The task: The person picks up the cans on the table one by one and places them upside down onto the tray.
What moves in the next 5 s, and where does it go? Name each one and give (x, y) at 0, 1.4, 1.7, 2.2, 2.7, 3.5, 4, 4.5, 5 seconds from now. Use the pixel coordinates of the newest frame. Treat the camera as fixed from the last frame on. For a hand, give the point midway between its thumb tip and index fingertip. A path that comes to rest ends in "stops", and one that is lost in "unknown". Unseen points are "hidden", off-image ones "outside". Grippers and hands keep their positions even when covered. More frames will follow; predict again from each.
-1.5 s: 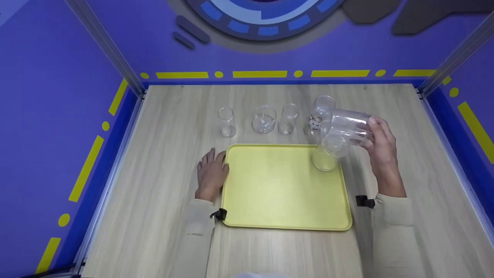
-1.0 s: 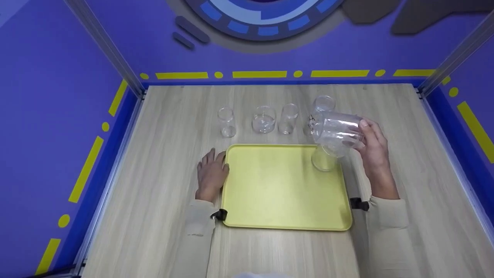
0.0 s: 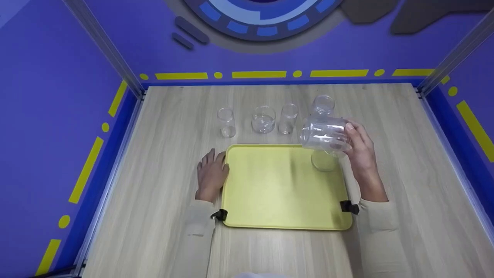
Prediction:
wide clear plastic can: (325, 134) (315, 139) (314, 140) (314, 140) (312, 141) (306, 142) (302, 142) stops
left hand: (229, 160) (234, 156) (237, 151) (247, 144) (258, 142) (278, 138) (286, 139) stops
right hand: (346, 127) (335, 131) (334, 132) (333, 132) (333, 133) (327, 132) (324, 133) stops

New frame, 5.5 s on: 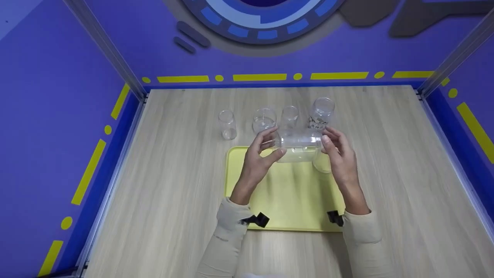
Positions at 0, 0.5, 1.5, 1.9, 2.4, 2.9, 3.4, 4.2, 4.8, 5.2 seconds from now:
wide clear plastic can: (299, 144) (284, 141) (261, 139) (257, 140) (250, 143) (249, 146) (247, 146) (245, 143) (245, 148) (245, 151)
left hand: (283, 142) (271, 139) (252, 138) (249, 139) (246, 140) (246, 143) (245, 143) (246, 139) (249, 142) (250, 146)
right hand: (328, 136) (340, 139) (354, 153) (354, 158) (350, 164) (345, 170) stops

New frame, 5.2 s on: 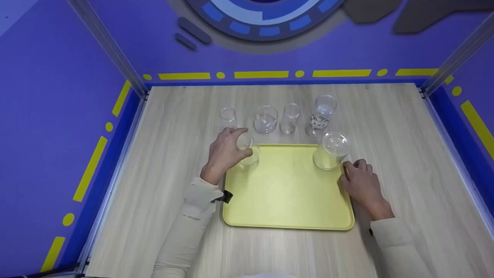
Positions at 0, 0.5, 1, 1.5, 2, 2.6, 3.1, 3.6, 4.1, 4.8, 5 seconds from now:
left hand: (251, 143) (253, 145) (254, 147) (255, 147) (256, 147) (256, 143) (252, 132) (247, 122) (241, 117) (238, 114) (238, 114)

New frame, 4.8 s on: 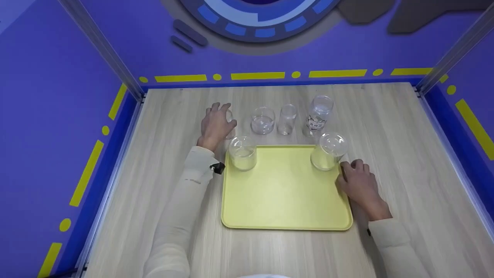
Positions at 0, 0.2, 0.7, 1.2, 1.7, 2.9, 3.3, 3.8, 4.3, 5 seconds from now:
left hand: (235, 115) (235, 115) (236, 116) (235, 117) (234, 117) (224, 116) (222, 117) (220, 118) (220, 119) (225, 121)

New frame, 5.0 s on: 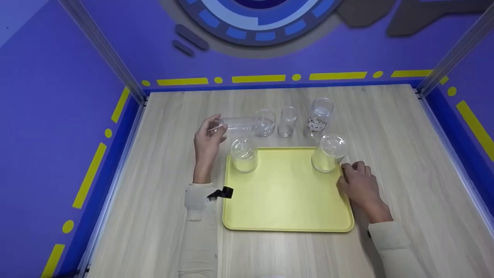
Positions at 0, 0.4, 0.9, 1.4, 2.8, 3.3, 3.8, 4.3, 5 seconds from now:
slim tall clear plastic can: (236, 127) (243, 128) (248, 129) (251, 135) (258, 136) (259, 136) (262, 137) stops
left hand: (226, 123) (230, 124) (233, 127) (236, 131) (242, 133) (243, 133) (246, 133) stops
right hand: (345, 173) (344, 173) (345, 173) (346, 173) (354, 144) (332, 140) (310, 139) (294, 137) (284, 138)

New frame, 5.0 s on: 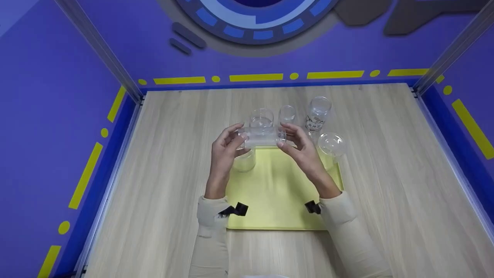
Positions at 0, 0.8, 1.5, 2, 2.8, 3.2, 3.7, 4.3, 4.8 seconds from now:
slim tall clear plastic can: (262, 137) (262, 138) (264, 139) (268, 139) (274, 143) (277, 145) (281, 148) (289, 150) (297, 155)
left hand: (246, 133) (246, 133) (238, 134) (229, 139) (224, 152) (225, 158) (226, 162) (228, 167) (227, 168)
right hand: (283, 137) (281, 138) (285, 138) (288, 139) (293, 142) (296, 143) (299, 145) (301, 147) (304, 152)

